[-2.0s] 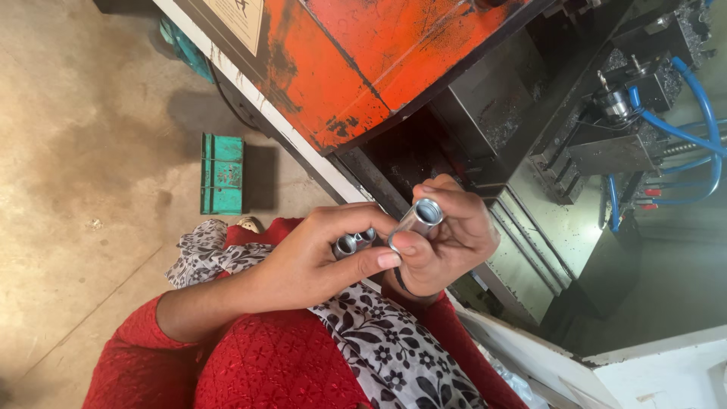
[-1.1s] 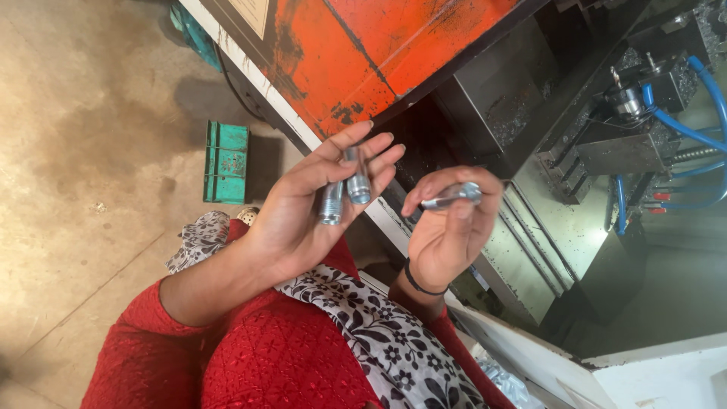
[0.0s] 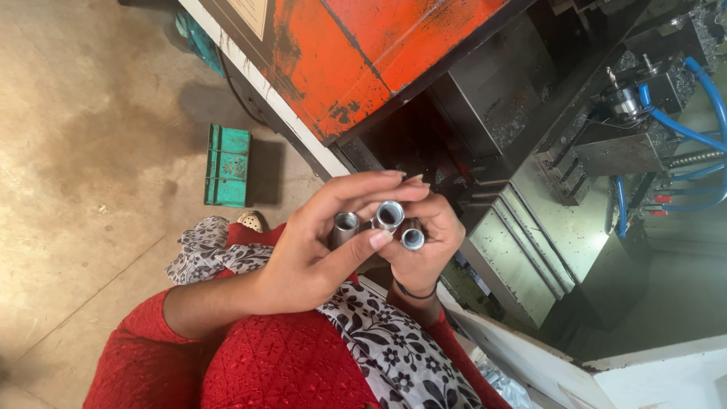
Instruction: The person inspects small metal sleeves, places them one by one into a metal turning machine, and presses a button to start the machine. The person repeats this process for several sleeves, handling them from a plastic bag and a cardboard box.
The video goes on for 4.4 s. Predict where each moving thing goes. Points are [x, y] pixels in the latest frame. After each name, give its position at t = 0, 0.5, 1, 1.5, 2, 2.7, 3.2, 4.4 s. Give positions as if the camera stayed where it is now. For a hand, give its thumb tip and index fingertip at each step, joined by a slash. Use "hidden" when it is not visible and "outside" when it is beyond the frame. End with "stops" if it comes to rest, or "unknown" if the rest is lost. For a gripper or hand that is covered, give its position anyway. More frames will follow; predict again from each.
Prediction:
silver metal sleeve: [412, 239] [412, 244] [424, 231] stops
silver metal sleeve: [387, 218] [389, 217] [407, 210] stops
silver metal sleeve: [345, 226] [346, 226] [316, 182] [343, 166] [315, 162] [360, 208] [366, 211] [369, 215]
left hand: [380, 234]/[391, 178] [379, 227]/[387, 169] [292, 122]/[327, 118] [341, 160]/[330, 120] [318, 133]/[341, 123] [376, 221]/[392, 182] [384, 237]/[384, 173] [374, 226]/[389, 186]
right hand: [377, 240]/[399, 210] [379, 244]/[402, 216] [410, 225]/[409, 214] [410, 222]/[411, 220] stops

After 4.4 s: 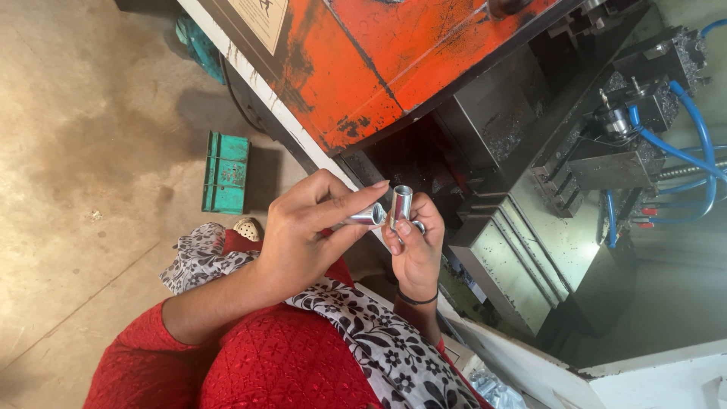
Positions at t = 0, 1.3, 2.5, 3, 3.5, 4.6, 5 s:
silver metal sleeve: [417, 228] [348, 197] [389, 215] [385, 217] [357, 214] [366, 208] [364, 205]
silver metal sleeve: [400, 207] [335, 180] [316, 201] [302, 196] [313, 211] [324, 209] [338, 202]
silver metal sleeve: [363, 215] [328, 216] [303, 229] [300, 225] [308, 237] [314, 221] [327, 215]
left hand: [369, 226]/[383, 185] [326, 160]/[362, 168] [302, 163]/[320, 191] [266, 156]/[306, 186] [326, 187]/[326, 195] [357, 222]/[356, 207] [367, 218]/[365, 206]
right hand: [402, 220]/[405, 220] [340, 213]/[352, 189] [361, 218]/[384, 198] [357, 216]/[379, 196] [338, 224]/[352, 200] [371, 215]/[371, 201] [381, 208]/[364, 205]

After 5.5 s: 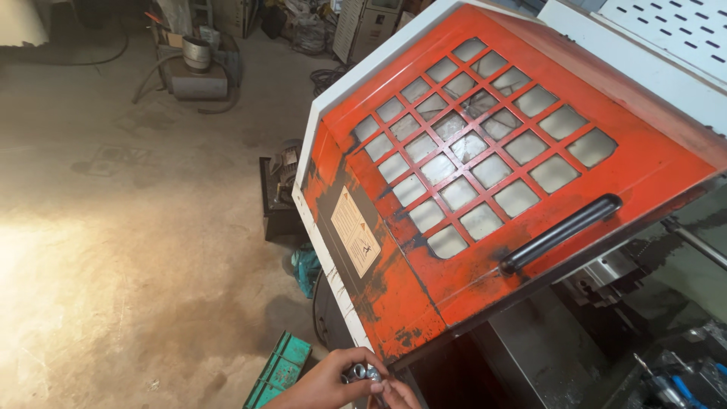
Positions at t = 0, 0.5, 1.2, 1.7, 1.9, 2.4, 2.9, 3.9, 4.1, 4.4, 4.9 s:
silver metal sleeve: [376, 378] [379, 378] [365, 365] [345, 337] [328, 337] [326, 299] [341, 270] [298, 218] [292, 210] [283, 199] [287, 205]
silver metal sleeve: [359, 371] [364, 373] [346, 363] [315, 340] [296, 343] [297, 312] [314, 289] [254, 288] [242, 288] [255, 210] [255, 206]
silver metal sleeve: [345, 378] [351, 379] [334, 373] [306, 354] [290, 357] [289, 327] hidden hidden hidden [242, 226] [238, 220]
left hand: [381, 387]/[383, 379] [383, 386]/[390, 381] [368, 370]/[375, 362] [338, 346]/[342, 333] [318, 345]/[323, 331] [325, 309]/[324, 290] [352, 286]/[346, 259] [293, 282]/[266, 313] [287, 296]/[273, 265] [284, 214]/[283, 183] [285, 214]/[289, 186]
right hand: [386, 375]/[367, 371] [388, 372]/[377, 364] [377, 366]/[364, 362] [345, 352]/[343, 327] [335, 354]/[330, 315] [335, 303]/[317, 263] [348, 254]/[330, 217] [315, 269]/[299, 246] [301, 257]/[276, 226] [279, 213]/[278, 189] [283, 219]/[274, 201]

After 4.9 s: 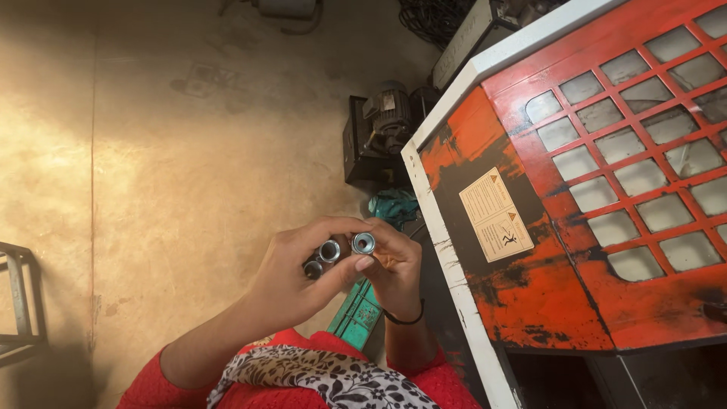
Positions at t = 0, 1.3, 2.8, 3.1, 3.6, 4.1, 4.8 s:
silver metal sleeve: [363, 244] [356, 267] [355, 250] [362, 249] [376, 251] [385, 230] [388, 212]
silver metal sleeve: [329, 251] [310, 249] [305, 248] [312, 252] [323, 253] [329, 227] [330, 209]
silver metal sleeve: [312, 269] [293, 266] [293, 265] [300, 271] [310, 268] [314, 241] [316, 219]
left hand: [362, 262]/[367, 227] [337, 257]/[354, 243] [338, 249]/[348, 227] [342, 253]/[349, 228] [351, 256]/[363, 232] [358, 236]/[370, 211] [363, 220]/[376, 194]
right hand: [359, 260]/[347, 230] [380, 262]/[340, 257] [348, 265]/[361, 234] [351, 265]/[363, 239] [364, 262]/[378, 235] [378, 247]/[392, 215] [387, 230]/[407, 198]

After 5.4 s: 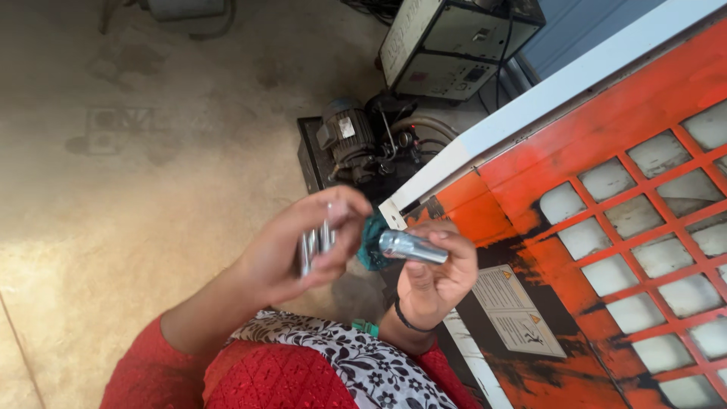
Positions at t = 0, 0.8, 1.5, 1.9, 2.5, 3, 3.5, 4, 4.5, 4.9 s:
silver metal sleeve: [413, 248] [414, 251] [428, 270] [442, 341] outside outside outside outside outside outside
silver metal sleeve: [326, 235] [349, 195] [363, 233] [379, 316] outside outside outside outside [620, 394] [630, 395]
silver metal sleeve: [307, 252] [338, 227] [347, 258] [364, 328] outside outside outside outside outside outside
left hand: [333, 204]/[363, 213] [353, 181]/[373, 159] [361, 201]/[381, 201] [383, 264]/[391, 287] outside outside outside outside/[640, 385] outside/[610, 364] outside/[617, 364]
right hand: [412, 263]/[435, 236] [415, 271]/[435, 242] [434, 285]/[451, 256] [438, 362]/[465, 331] outside outside outside outside outside outside

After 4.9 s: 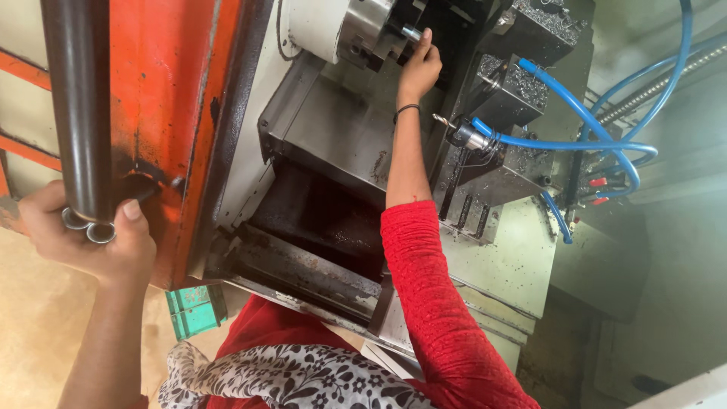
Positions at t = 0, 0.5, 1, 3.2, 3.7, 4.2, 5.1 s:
silver metal sleeve: [75, 218] [78, 218] [76, 228] hidden hidden [268, 243] [501, 408]
silver metal sleeve: [100, 232] [104, 230] [102, 240] hidden hidden [272, 254] outside
left hand: [136, 206]/[83, 197] [139, 211]/[87, 202] [134, 223]/[82, 208] unknown
right hand: [427, 28]/[415, 45] [428, 34]/[416, 60] [426, 44]/[418, 48] outside outside/[556, 404] outside/[469, 400] outside

